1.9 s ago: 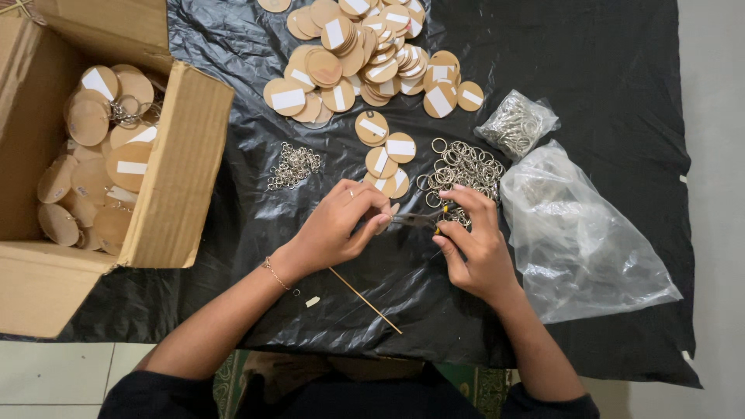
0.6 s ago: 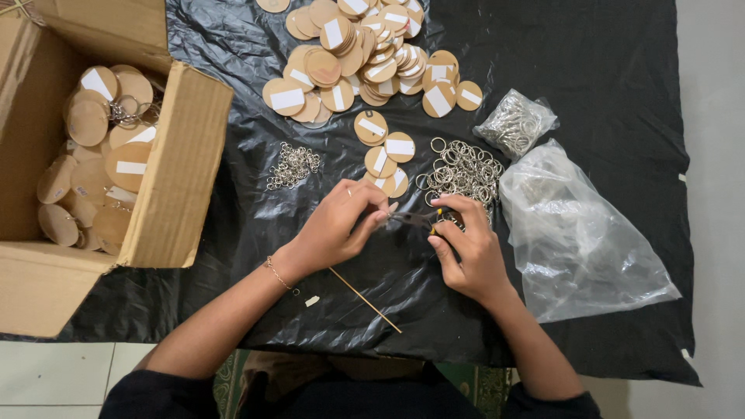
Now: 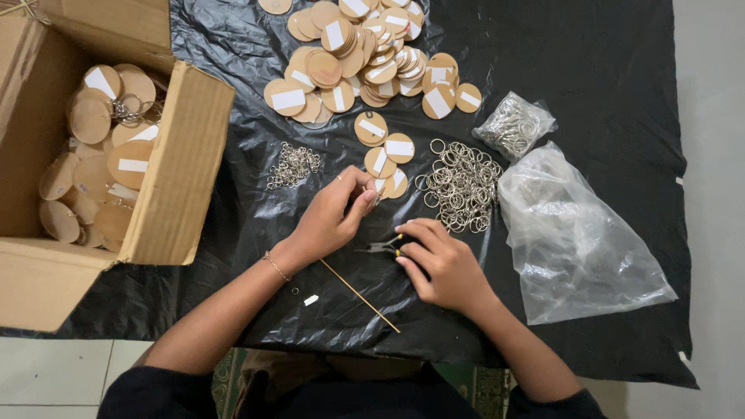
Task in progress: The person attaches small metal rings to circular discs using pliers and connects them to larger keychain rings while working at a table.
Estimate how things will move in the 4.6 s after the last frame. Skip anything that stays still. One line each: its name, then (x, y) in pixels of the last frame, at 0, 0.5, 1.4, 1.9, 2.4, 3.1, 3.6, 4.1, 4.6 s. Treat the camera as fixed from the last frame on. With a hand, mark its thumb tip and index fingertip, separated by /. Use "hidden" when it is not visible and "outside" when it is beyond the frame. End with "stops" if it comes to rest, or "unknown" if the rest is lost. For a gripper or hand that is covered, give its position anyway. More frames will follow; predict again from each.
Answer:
needle-nose pliers with black and yellow handles: (388, 247) (380, 258) (366, 269) (371, 266) (378, 260) stops
round tan disc with key ring: (368, 196) (356, 188) (85, 208) hidden hidden hidden hidden hidden hidden
left hand: (374, 193)/(373, 195) (358, 179)/(359, 181) (51, 192)/(51, 201) (128, 171)/(116, 189) (311, 168)/(318, 154) (301, 159)/(302, 147) (270, 157)/(285, 143) (268, 165)/(273, 145) (383, 215)/(380, 182)
right hand: (398, 255)/(404, 254) (392, 268)/(398, 261) (382, 275)/(390, 272) (386, 273)/(395, 270) (391, 268)/(400, 265) (389, 263)/(398, 260) (389, 264)/(398, 261) (389, 264)/(397, 261) (390, 257)/(390, 246)

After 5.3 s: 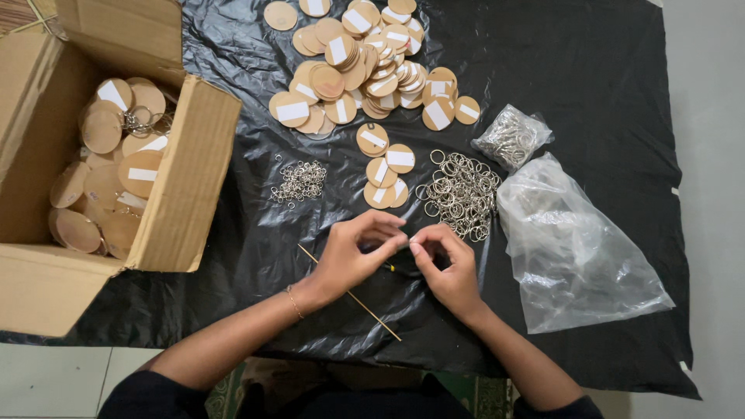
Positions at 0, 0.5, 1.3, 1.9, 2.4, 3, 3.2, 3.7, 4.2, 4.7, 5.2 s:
round tan disc with white label: (380, 194) (381, 196) (386, 217) (401, 233) (401, 240) (400, 240) (397, 239) (395, 241) (395, 241) (394, 238) (387, 232)
left hand: (405, 242)/(404, 219) (385, 210)/(368, 184) (389, 230)/(381, 203) (401, 234)/(410, 227) (404, 238)/(415, 235) (404, 243)/(417, 239) (400, 246)/(414, 237) (407, 246)/(413, 237) (406, 247)/(413, 238) (406, 244)/(411, 235) (403, 235)/(407, 225)
right hand: (413, 243)/(415, 243) (418, 246)/(424, 241) (426, 235)/(429, 224) (422, 242)/(427, 231) (420, 248)/(417, 240) (423, 243)/(421, 233) (420, 241)/(415, 232) (419, 243)/(420, 235) (418, 245)/(420, 237) (426, 235)/(427, 229) (458, 206)/(458, 189)

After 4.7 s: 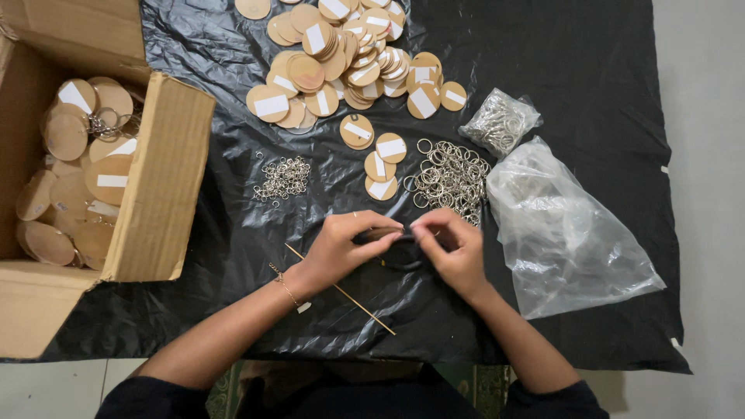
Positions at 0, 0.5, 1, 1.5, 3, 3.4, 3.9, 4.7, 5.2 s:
needle-nose pliers with black and yellow handles: (382, 258) (382, 258) (382, 258) (382, 258) (382, 258) (386, 263) (415, 229) (405, 221) (409, 221)
round tan disc with white label: (384, 232) (377, 225) (372, 219) (374, 217) (362, 206) (353, 198) (352, 195) (360, 210) (360, 212)
small metal jump ring: (405, 232) (398, 223) (391, 220) (387, 221) (376, 208) (370, 196) (372, 192) (380, 206) (382, 207)
silver key ring with chain: hidden hidden (456, 202) (422, 234) hidden hidden hidden hidden hidden
left hand: (396, 238)/(401, 228) (392, 229)/(395, 219) (385, 227)/(388, 217) (380, 228)/(383, 216) (372, 214)/(373, 203) (367, 200)/(366, 189) (367, 195)/(365, 187) (378, 211)/(378, 201) (379, 212)/(379, 204)
right hand: (416, 227)/(417, 222) (448, 196)/(447, 178) (455, 195)/(458, 193) (421, 202)/(421, 194) (393, 242)/(395, 227) (394, 281)/(409, 271) (414, 248)/(407, 258) (401, 241)/(407, 238) (408, 236)/(417, 237)

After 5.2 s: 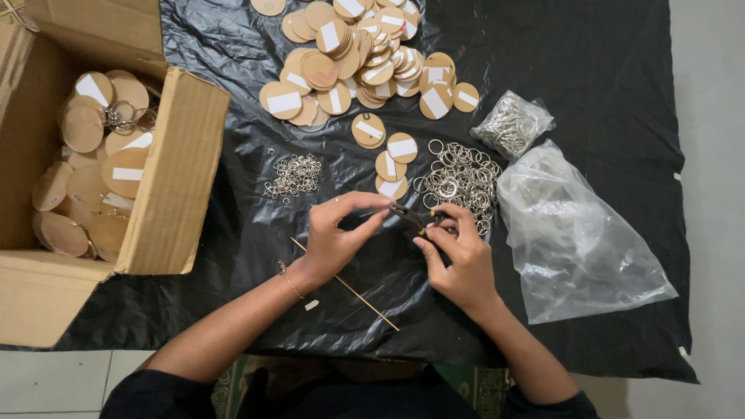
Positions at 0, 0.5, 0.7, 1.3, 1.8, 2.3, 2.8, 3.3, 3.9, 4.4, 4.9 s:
needle-nose pliers with black and yellow handles: (418, 221) (417, 221) (396, 237) (386, 243) (381, 246) (381, 244) (384, 247) (381, 244) (380, 242) (402, 230) (405, 220)
round tan disc with white label: (369, 211) (363, 202) (357, 190) (324, 159) (94, 153) (133, 144) stops
silver key ring with chain: hidden hidden (371, 197) (309, 189) hidden hidden hidden hidden hidden hidden hidden
left hand: (389, 210)/(390, 203) (385, 202)/(385, 193) (367, 186)/(366, 175) (312, 161)/(308, 143) (68, 147)/(63, 137) (251, 174)/(254, 164) (316, 171)/(310, 164) (310, 160)/(311, 143) (285, 155)/(289, 141) (356, 199)/(351, 167) (367, 209)/(362, 178)
right hand: (417, 236)/(426, 237) (418, 238)/(424, 240) (403, 251)/(411, 251) (398, 262)/(406, 260) (392, 264)/(403, 264) (393, 263)/(402, 263) (394, 264)/(402, 259) (394, 260)/(402, 257) (392, 254)/(400, 253) (414, 242)/(412, 248) (413, 240)/(418, 239)

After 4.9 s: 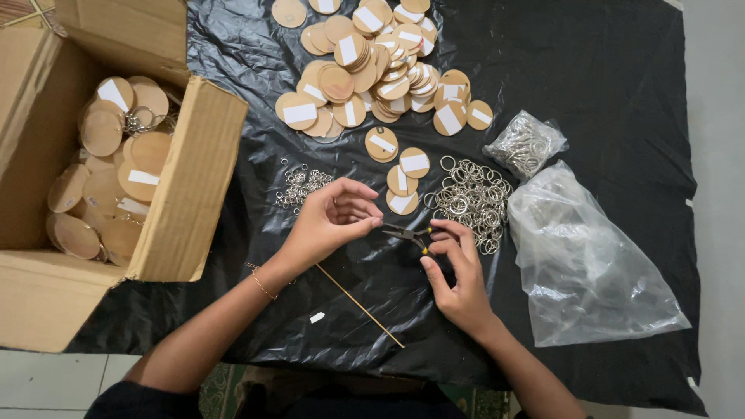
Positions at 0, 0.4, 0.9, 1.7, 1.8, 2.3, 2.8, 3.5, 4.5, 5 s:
needle-nose pliers with black and yellow handles: (417, 237) (436, 246) (410, 248) (410, 252) (410, 252) (410, 253) (412, 253) (419, 256) (422, 262) (419, 254)
round tan disc with white label: (381, 143) (381, 143) (381, 143) (381, 143) (381, 143) (381, 143) (381, 143) (386, 145) (378, 202) (377, 213)
small metal jump ring: (381, 222) (384, 221) (386, 223) (390, 228) (390, 229) (390, 230) (390, 228) (398, 228) (401, 231) (397, 227)
left hand: (379, 225)/(376, 194) (382, 225)/(379, 198) (382, 229)/(384, 208) (383, 232)/(390, 225) (381, 232)/(389, 225) (381, 235)/(390, 226) (386, 237)/(392, 223) (385, 161)/(395, 134) (388, 214)/(382, 210) (385, 219)/(391, 215)
right hand: (425, 258)/(430, 257) (453, 252)/(423, 248) (430, 257)/(430, 293) (422, 263)/(430, 290) (423, 263)/(431, 291) (421, 263)/(429, 289) (423, 263)/(432, 291) (430, 268)/(436, 295) (438, 267)/(446, 303) (434, 255)/(447, 296)

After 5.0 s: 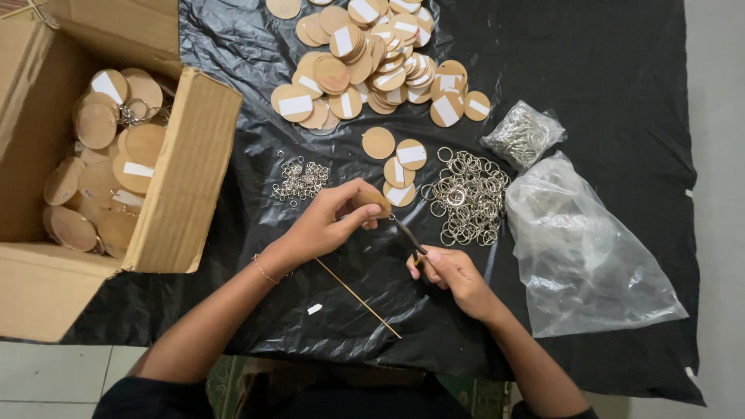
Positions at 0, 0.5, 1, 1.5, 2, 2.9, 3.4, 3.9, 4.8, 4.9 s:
round tan disc with white label: (372, 204) (372, 206) (373, 211) (376, 209) (377, 211) (374, 214) (375, 216) (374, 221) (381, 229) (381, 229)
small metal jump ring: (391, 216) (392, 218) (394, 218) (396, 209) (397, 211) (394, 223) (395, 224) (395, 215) (402, 232) (403, 233)
left hand: (379, 208)/(386, 205) (382, 212)/(389, 208) (383, 217)/(387, 218) (387, 213)/(385, 216) (387, 210)/(387, 217) (388, 216)/(390, 218) (388, 220)/(390, 219) (388, 224)/(388, 210) (392, 235)/(397, 228) (395, 238)/(399, 232)
right hand: (428, 244)/(442, 285) (431, 242)/(450, 282) (434, 247)/(456, 282) (437, 241)/(453, 270) (436, 243)/(452, 272) (434, 252)/(454, 280) (434, 251)/(455, 281) (421, 253)/(426, 273) (431, 243)/(423, 265) (425, 245)/(425, 259)

